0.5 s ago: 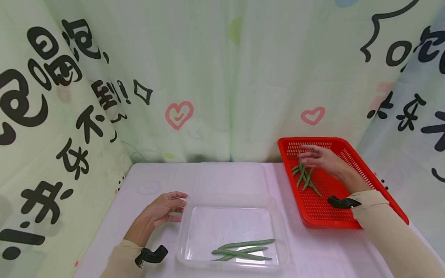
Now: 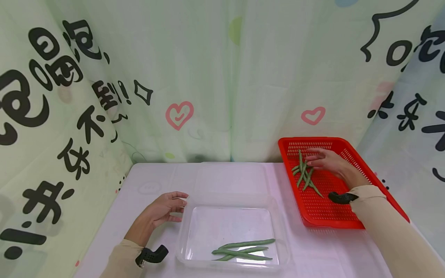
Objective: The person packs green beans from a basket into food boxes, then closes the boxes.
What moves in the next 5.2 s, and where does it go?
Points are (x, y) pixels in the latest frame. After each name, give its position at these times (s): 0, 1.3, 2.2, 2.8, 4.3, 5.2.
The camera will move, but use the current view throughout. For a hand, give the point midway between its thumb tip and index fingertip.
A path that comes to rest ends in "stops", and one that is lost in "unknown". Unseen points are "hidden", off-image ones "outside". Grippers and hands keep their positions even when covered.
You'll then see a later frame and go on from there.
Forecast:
green bean: (303, 173) (302, 172) (306, 172) (306, 170) (305, 162) (291, 165)
right hand: (311, 155) (308, 158) (310, 156) (309, 154) (307, 148) (290, 151)

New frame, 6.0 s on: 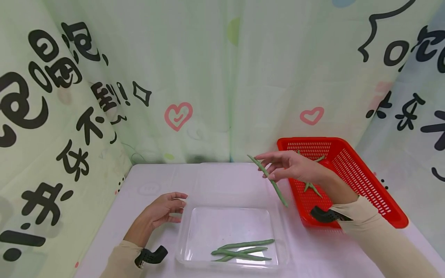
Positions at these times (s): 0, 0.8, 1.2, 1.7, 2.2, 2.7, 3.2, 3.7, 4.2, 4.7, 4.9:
green bean: (270, 178) (252, 202) (223, 241) stops
right hand: (269, 166) (248, 194) (250, 196) (263, 184) (279, 166) (291, 157) (303, 151) (306, 156) stops

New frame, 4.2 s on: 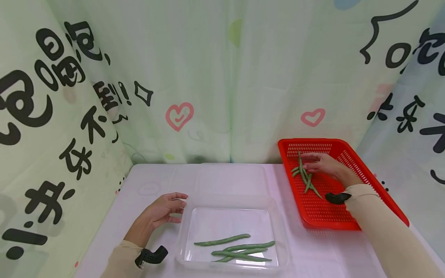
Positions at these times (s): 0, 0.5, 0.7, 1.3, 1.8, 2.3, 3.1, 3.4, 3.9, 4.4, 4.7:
green bean: (302, 169) (302, 168) (302, 167) (305, 167) (306, 167) (305, 163) (298, 160) (293, 160) (286, 165) (272, 173) (264, 182)
right hand: (305, 161) (304, 160) (304, 159) (305, 155) (307, 153) (307, 151) (299, 149) (296, 151) (288, 154) (275, 164) (267, 171)

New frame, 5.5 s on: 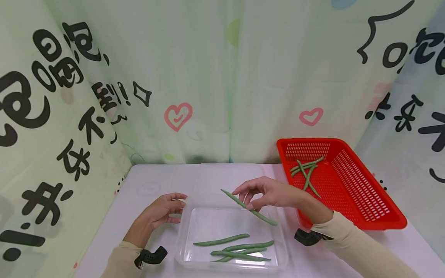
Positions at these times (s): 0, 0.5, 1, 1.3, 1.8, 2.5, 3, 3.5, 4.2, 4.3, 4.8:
green bean: (249, 208) (236, 246) stops
green bean: (309, 176) (309, 176) (309, 176) (309, 176) (309, 176) (309, 176) (309, 176) (309, 176) (308, 177) (308, 176) (307, 167)
right hand: (246, 199) (253, 194) (272, 170) (283, 163) (295, 155) (304, 153) (306, 161) (315, 163) (312, 169) (311, 168) (311, 159)

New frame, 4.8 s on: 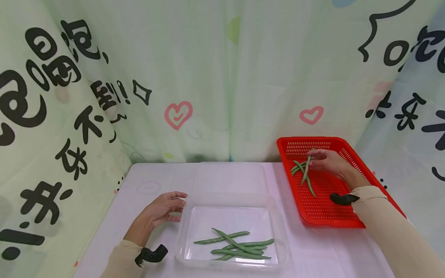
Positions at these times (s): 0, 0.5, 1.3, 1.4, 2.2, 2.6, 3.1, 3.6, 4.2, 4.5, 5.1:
green bean: (307, 166) (308, 161) (307, 159) (306, 158) (298, 157) (294, 160) (285, 167) (274, 169) (262, 180) (256, 192) (248, 209)
right hand: (311, 158) (313, 151) (310, 148) (309, 148) (301, 149) (296, 152) (286, 158) (277, 160) (264, 173) (257, 184) (248, 204)

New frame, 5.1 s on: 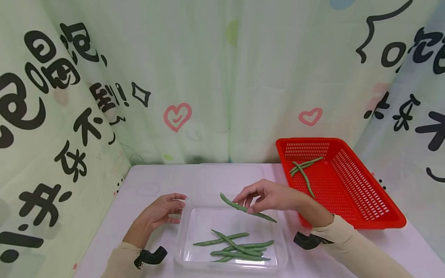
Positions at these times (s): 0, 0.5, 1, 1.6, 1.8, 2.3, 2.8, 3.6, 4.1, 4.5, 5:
green bean: (247, 210) (242, 234) stops
right hand: (247, 205) (247, 210) (275, 174) (292, 161) (295, 161) (300, 161) (304, 164) (304, 168) (305, 166) (308, 163) (307, 159)

